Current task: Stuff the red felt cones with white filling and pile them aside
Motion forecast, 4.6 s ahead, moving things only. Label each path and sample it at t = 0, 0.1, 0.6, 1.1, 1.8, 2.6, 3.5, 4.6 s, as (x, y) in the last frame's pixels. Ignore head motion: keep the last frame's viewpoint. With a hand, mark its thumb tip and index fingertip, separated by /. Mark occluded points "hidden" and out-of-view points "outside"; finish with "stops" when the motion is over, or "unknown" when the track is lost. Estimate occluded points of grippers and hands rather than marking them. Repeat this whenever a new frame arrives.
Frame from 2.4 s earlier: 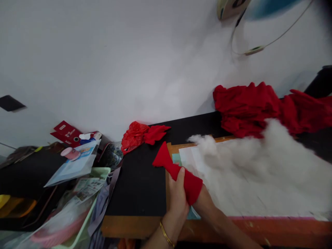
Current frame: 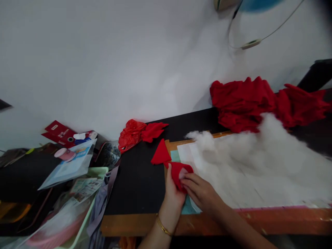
red felt cone: (178, 173) (178, 172) (187, 176) (187, 175) (179, 174) (187, 172) (185, 173) (182, 174)
right hand: (188, 184)/(180, 181) (187, 184)/(180, 180) (196, 175)/(188, 168) (194, 178)/(191, 180) (195, 171)/(194, 169) (195, 180)/(189, 181) (192, 184)/(188, 183) (196, 180)/(192, 174)

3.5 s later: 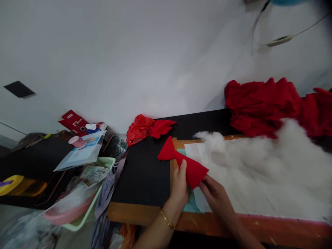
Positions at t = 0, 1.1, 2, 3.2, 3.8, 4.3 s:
left hand: (185, 161)/(189, 161) (184, 163)/(191, 164) (206, 179)/(199, 168) (194, 185)/(190, 169) (199, 173)/(197, 172) (197, 170)/(198, 170)
right hand: (199, 182)/(195, 181) (203, 179)/(200, 173) (204, 175)/(201, 176) (210, 187)/(199, 182) (214, 181)/(208, 178) (211, 182)/(209, 166)

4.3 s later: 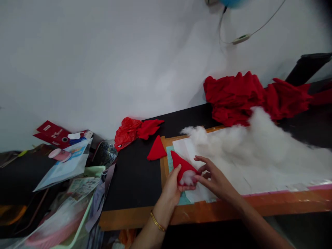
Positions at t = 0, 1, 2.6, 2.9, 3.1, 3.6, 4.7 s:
red felt cone: (157, 149) (157, 149) (157, 149) (158, 150) (158, 149) (164, 151) (166, 154)
tuft of white filling: hidden hidden hidden hidden hidden (185, 129) (182, 157)
left hand: (183, 165)/(185, 165) (193, 174)/(193, 173) (153, 164)/(153, 159) (151, 160)/(153, 154) (151, 157)/(155, 155) (158, 160)/(162, 159) (178, 167)/(179, 153)
right hand: (195, 174)/(193, 160) (199, 177)/(197, 172) unknown

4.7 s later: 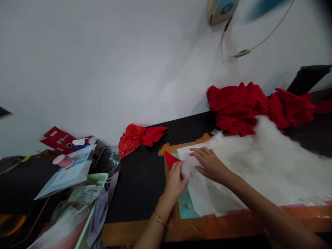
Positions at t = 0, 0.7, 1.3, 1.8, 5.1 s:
red felt cone: (172, 162) (174, 163) (175, 162) (168, 163) (176, 201)
tuft of white filling: (189, 166) (195, 166) (190, 178) hidden hidden
left hand: (185, 176)/(185, 161) (190, 173)/(190, 163) (175, 172)/(178, 173) (171, 166)/(175, 168) (177, 165)/(179, 166)
right hand: (197, 166)/(189, 158) (205, 162)/(200, 155) (189, 175)/(189, 179) (176, 173)/(176, 173) unknown

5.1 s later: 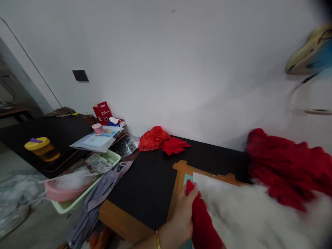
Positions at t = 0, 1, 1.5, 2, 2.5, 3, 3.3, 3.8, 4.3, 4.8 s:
red felt cone: (202, 221) (213, 237) (216, 231) (205, 220) (195, 189) stops
tuft of white filling: hidden hidden hidden hidden (225, 204) (202, 176) (217, 196) (217, 203) (214, 204) (213, 201)
left hand: (198, 186)/(197, 189) (208, 212)/(200, 201) (206, 198)/(209, 206) (196, 188)/(197, 191) (226, 219)/(225, 197) (195, 179)/(196, 179) (209, 194)/(210, 197) (206, 201)/(209, 201) (211, 200)/(208, 200) (210, 199)/(211, 191)

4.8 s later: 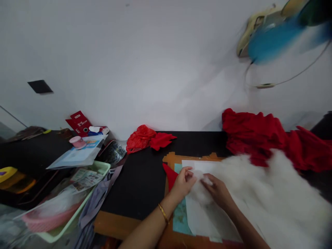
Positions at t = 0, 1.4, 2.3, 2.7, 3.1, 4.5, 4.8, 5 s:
tuft of white filling: (200, 181) (200, 184) (199, 182) (200, 186) (202, 188) (198, 184) stops
left hand: (197, 180)/(197, 173) (195, 182)/(198, 182) (193, 186)/(192, 176) (194, 188)/(195, 179) (195, 183)/(199, 186) (188, 181)/(191, 183) (190, 181)/(191, 184) (190, 183)/(189, 180)
right hand: (201, 180)/(199, 180) (203, 183)/(202, 178) (216, 184)/(217, 177) (208, 193)/(203, 182) (209, 188)/(206, 188) (210, 186)/(207, 186) (206, 186)/(203, 185) (211, 184)/(209, 184)

